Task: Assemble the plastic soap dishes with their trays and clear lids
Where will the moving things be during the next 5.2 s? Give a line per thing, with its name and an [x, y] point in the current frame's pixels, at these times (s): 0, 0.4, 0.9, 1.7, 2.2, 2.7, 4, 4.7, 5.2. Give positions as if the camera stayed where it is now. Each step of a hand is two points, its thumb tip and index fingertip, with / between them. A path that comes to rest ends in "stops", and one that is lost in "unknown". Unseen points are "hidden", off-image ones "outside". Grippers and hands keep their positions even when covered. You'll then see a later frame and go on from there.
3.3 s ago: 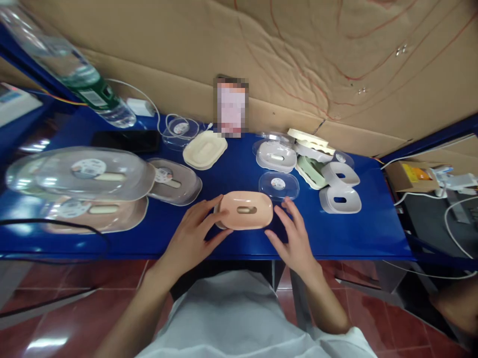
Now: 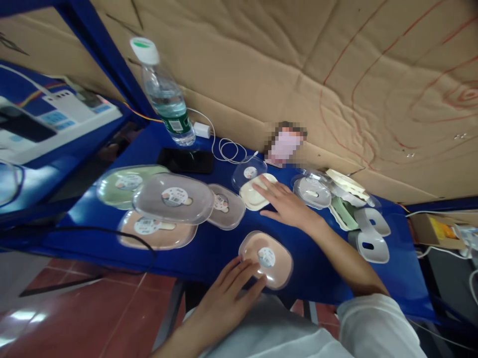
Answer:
pink soap dish: [266, 261] [269, 266] [270, 203] [253, 177] stops
clear lid with sticker: [267, 258] [269, 264] [269, 200] [253, 172] stops
cream drip tray: [258, 192] [290, 234] [324, 255] [295, 243] [289, 238] [278, 238] [282, 240] [282, 258] [279, 257]
clear lid with sticker: [249, 174] [288, 214] [333, 244] [290, 234] [271, 234] [273, 232] [268, 214] stops
gray soap dish: [312, 191] [312, 191] [312, 191] [312, 191] [312, 191] [312, 191] [311, 195] [312, 242] [282, 257]
left hand: [256, 291]/[266, 280] [257, 292]/[265, 292] [277, 236]/[282, 214] [283, 277]/[289, 251] [262, 255]/[269, 245] [264, 251]/[272, 238] [268, 263]/[278, 254] [265, 276]/[277, 266] [260, 274]/[270, 262]
right hand: [262, 212]/[253, 185] [294, 252]/[289, 231] [324, 274]/[330, 257] [302, 266]/[312, 251] [308, 258]/[300, 245] [295, 258]/[287, 246] [313, 207]/[310, 201] [317, 263]/[314, 254] [284, 279]/[278, 269]

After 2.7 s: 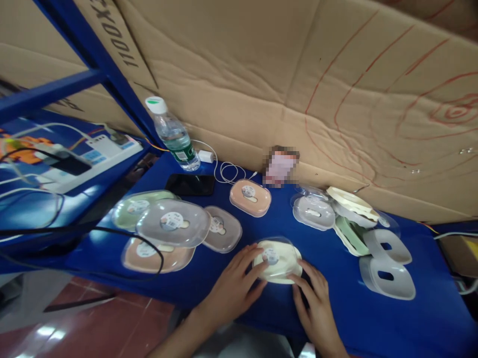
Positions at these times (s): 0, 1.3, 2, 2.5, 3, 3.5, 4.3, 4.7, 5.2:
cream drip tray: [279, 263] [286, 267] [286, 293] [282, 291] [263, 288] [254, 289] hidden hidden hidden
clear lid with sticker: [272, 256] [267, 236] [267, 236] [267, 236] [267, 236] [283, 250] [271, 270] stops
gray soap dish: [314, 211] [314, 215] [313, 271] [281, 287] [263, 286] [254, 289] [272, 275] stops
left hand: [261, 277]/[270, 263] [267, 292]/[277, 282] [263, 307]/[275, 296] [258, 304]/[268, 291] [243, 304]/[250, 297] [238, 305]/[237, 301] [257, 292]/[263, 261] [256, 288]/[263, 260] [259, 293]/[263, 260]
right hand: [298, 287]/[289, 272] [316, 228]/[313, 221] [320, 295]/[315, 283] [284, 313]/[277, 300] [279, 297]/[267, 279] [291, 275]/[286, 255] [287, 301]/[275, 286] [291, 297]/[274, 287] [298, 295]/[273, 291]

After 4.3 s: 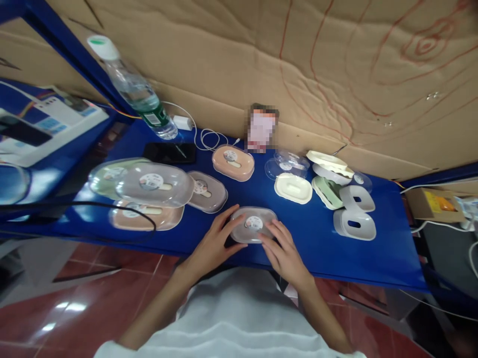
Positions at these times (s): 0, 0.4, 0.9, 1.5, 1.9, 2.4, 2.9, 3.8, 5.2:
clear lid with sticker: [253, 224] [253, 223] [254, 223] [253, 188] [243, 184] stops
gray soap dish: [253, 226] [253, 224] [254, 225] [252, 191] [243, 186] stops
cream drip tray: [294, 188] [294, 188] [294, 188] [294, 188] [294, 188] [294, 188] [294, 188] [294, 188] [276, 228]
clear lid with sticker: [282, 166] [282, 166] [282, 166] [282, 166] [282, 166] [282, 166] [280, 167] [278, 169] [289, 194]
left hand: [242, 242]/[245, 216] [241, 240]/[245, 215] [243, 242]/[245, 215] [236, 234]/[243, 221] [234, 235]/[242, 226] [242, 230]/[252, 222] [247, 140]/[248, 123] [260, 225]/[274, 204] [275, 242]/[284, 226]
right hand: [268, 245]/[256, 234] [272, 243]/[256, 236] [277, 241]/[256, 239] [262, 211]/[251, 198] [252, 205]/[242, 190] [292, 201]/[287, 186] [269, 141]/[278, 125] [273, 167]/[273, 153] [295, 242]/[287, 237]

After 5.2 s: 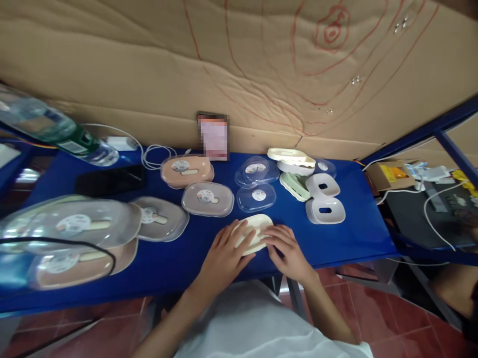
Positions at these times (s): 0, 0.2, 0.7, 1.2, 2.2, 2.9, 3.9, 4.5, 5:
cream drip tray: [252, 234] [240, 242] [223, 241] [236, 246] [223, 249] [225, 244] hidden hidden hidden
gray soap dish: [323, 186] [323, 186] [323, 184] [221, 267] [220, 252] [223, 246] [219, 248] [218, 247] [218, 243]
clear lid with sticker: [257, 196] [257, 196] [257, 196] [257, 196] [257, 196] [266, 215] [219, 246] [219, 245] [218, 240]
left hand: [251, 250]/[256, 231] [234, 259]/[242, 240] [217, 259]/[223, 237] [197, 279]/[202, 238] [204, 272]/[209, 247] [211, 266]/[210, 239] [214, 270]/[198, 235] [207, 269]/[206, 243] [209, 264]/[206, 238]
right hand: [269, 245]/[259, 243] [278, 222]/[270, 215] [317, 193]/[320, 184] [243, 286]/[220, 289] [247, 260]/[229, 254] [266, 230]/[268, 211] [233, 262]/[218, 253] [233, 261]/[216, 256] [237, 252]/[216, 249]

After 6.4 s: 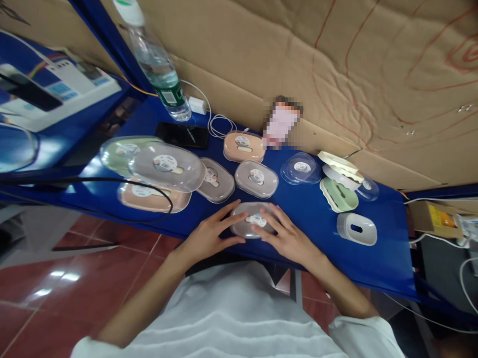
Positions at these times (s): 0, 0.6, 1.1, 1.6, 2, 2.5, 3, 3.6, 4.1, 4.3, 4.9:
gray soap dish: [254, 221] [255, 220] [256, 227] [247, 152] stops
clear lid with sticker: [255, 219] [256, 218] [257, 225] [248, 149] stops
clear lid with sticker: [300, 169] [300, 169] [300, 169] [300, 169] [300, 168] [282, 210] [257, 216] [244, 211] stops
green soap dish: [340, 194] [340, 194] [340, 194] [340, 194] [340, 194] [340, 194] [343, 202] [291, 229] [287, 235] [289, 222] [293, 223]
cream drip tray: [341, 166] [341, 166] [341, 166] [341, 166] [341, 166] [341, 166] [341, 166] [341, 166] [337, 198] [315, 230] [295, 222]
gray soap dish: [341, 177] [341, 177] [341, 177] [341, 177] [341, 177] [341, 177] [341, 177] [337, 200] stops
left hand: [242, 240]/[247, 214] [240, 238]/[246, 211] [239, 241]/[249, 220] [230, 230]/[235, 219] [234, 232]/[245, 227] [272, 241]/[282, 225] [250, 232]/[251, 221] [264, 246]/[280, 241] [266, 249]/[275, 249] [269, 238]/[276, 237] [282, 246]/[290, 241]
right hand: [268, 235]/[252, 227] [268, 232]/[251, 228] [264, 243]/[257, 220] [240, 170]/[251, 142] [293, 183]/[297, 166] [311, 222]/[316, 204] [341, 222]/[340, 210] [336, 204]/[339, 189] [323, 216]/[317, 205] [302, 249]/[294, 240] [298, 241]/[302, 222]

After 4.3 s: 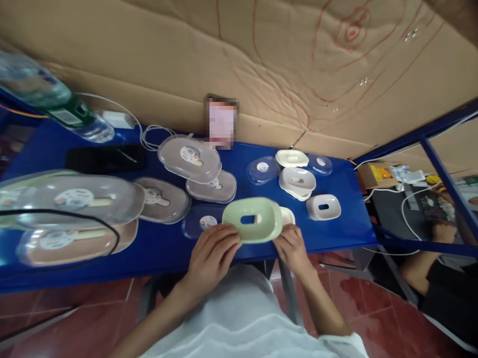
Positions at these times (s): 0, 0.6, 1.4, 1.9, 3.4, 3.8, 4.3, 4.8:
clear lid with sticker: [206, 223] [206, 223] [232, 222] [267, 213] [284, 207] [283, 206] [258, 213] [218, 230]
green soap dish: [252, 220] [262, 217] [245, 223] [248, 222] [243, 224] [224, 234] [225, 233] [219, 231]
cream drip tray: [282, 218] [263, 216] [245, 222] [248, 220] [243, 223] [224, 233] [224, 233] hidden
left hand: [236, 242]/[241, 240] [255, 244]/[262, 236] [232, 245]/[239, 234] [243, 250]/[255, 241] [229, 243]/[236, 232] [207, 254]/[209, 240] [208, 253]/[203, 233] [200, 250]/[196, 239]
right hand: [276, 239]/[266, 234] [272, 233]/[270, 214] [254, 239]/[262, 214] [269, 230]/[272, 210] [253, 241]/[241, 234] [287, 219]/[290, 203] [270, 229]/[266, 215] [235, 247]/[225, 235]

